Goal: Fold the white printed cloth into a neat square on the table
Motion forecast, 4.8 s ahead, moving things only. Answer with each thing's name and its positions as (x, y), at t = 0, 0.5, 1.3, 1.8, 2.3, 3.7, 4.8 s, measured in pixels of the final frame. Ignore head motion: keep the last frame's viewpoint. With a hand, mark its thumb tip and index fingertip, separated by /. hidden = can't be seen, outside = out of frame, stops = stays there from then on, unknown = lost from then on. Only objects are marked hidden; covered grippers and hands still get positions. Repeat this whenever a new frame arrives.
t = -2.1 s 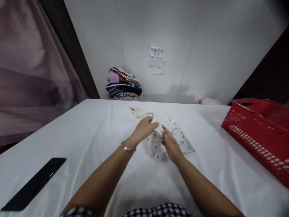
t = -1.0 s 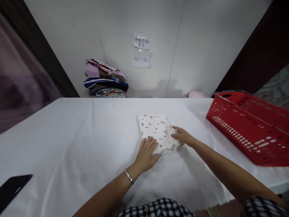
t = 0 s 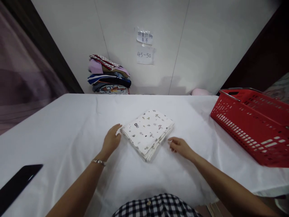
left hand: (118, 132)/(121, 126) (135, 152)/(139, 148) (135, 149)/(135, 153) (134, 156)/(135, 153) (131, 156)/(135, 152) (132, 156)/(134, 154) (134, 160)/(134, 158)
right hand: (168, 144)/(167, 142) (168, 127)/(167, 126) (157, 141)/(153, 140) (158, 144)/(153, 141) (159, 144)/(153, 141) (159, 146)/(155, 141) (160, 143)/(155, 140)

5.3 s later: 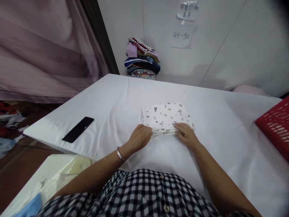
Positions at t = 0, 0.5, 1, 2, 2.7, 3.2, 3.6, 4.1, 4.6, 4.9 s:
left hand: (150, 134)/(150, 136) (150, 132)/(151, 133) (148, 135)/(153, 133) (149, 140)/(146, 138) (148, 140)/(145, 138) (147, 140)/(145, 138) (148, 140)/(145, 138) (148, 140)/(146, 138) (149, 139)/(147, 138) (148, 136)/(147, 141)
right hand: (177, 132)/(174, 126) (178, 131)/(172, 125) (180, 131)/(174, 126) (152, 137)/(149, 135) (150, 136)/(148, 136) (148, 136)/(147, 136) (150, 136)/(148, 136) (149, 135)/(148, 136) (152, 134)/(151, 135) (154, 132)/(153, 133)

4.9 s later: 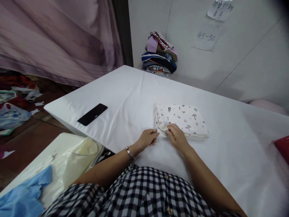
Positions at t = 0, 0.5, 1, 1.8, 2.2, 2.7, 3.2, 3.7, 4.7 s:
left hand: (160, 133)/(157, 138) (161, 134)/(159, 132) (160, 134)/(159, 134) (158, 136)/(160, 135) (157, 134)/(161, 133) (160, 133)/(160, 126) (159, 133)/(155, 134) (160, 131)/(156, 131) (164, 135)/(164, 136)

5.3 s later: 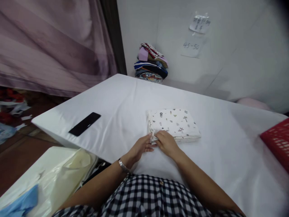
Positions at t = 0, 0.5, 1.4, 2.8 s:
white printed cloth: (173, 125) (171, 125) (167, 126) (167, 124)
left hand: (152, 134)/(157, 139) (153, 135)/(153, 134) (143, 134)/(142, 128) (154, 130)/(154, 121)
right hand: (157, 140)/(155, 140) (191, 131)/(188, 128) (191, 139)/(191, 135) (181, 118)/(177, 119)

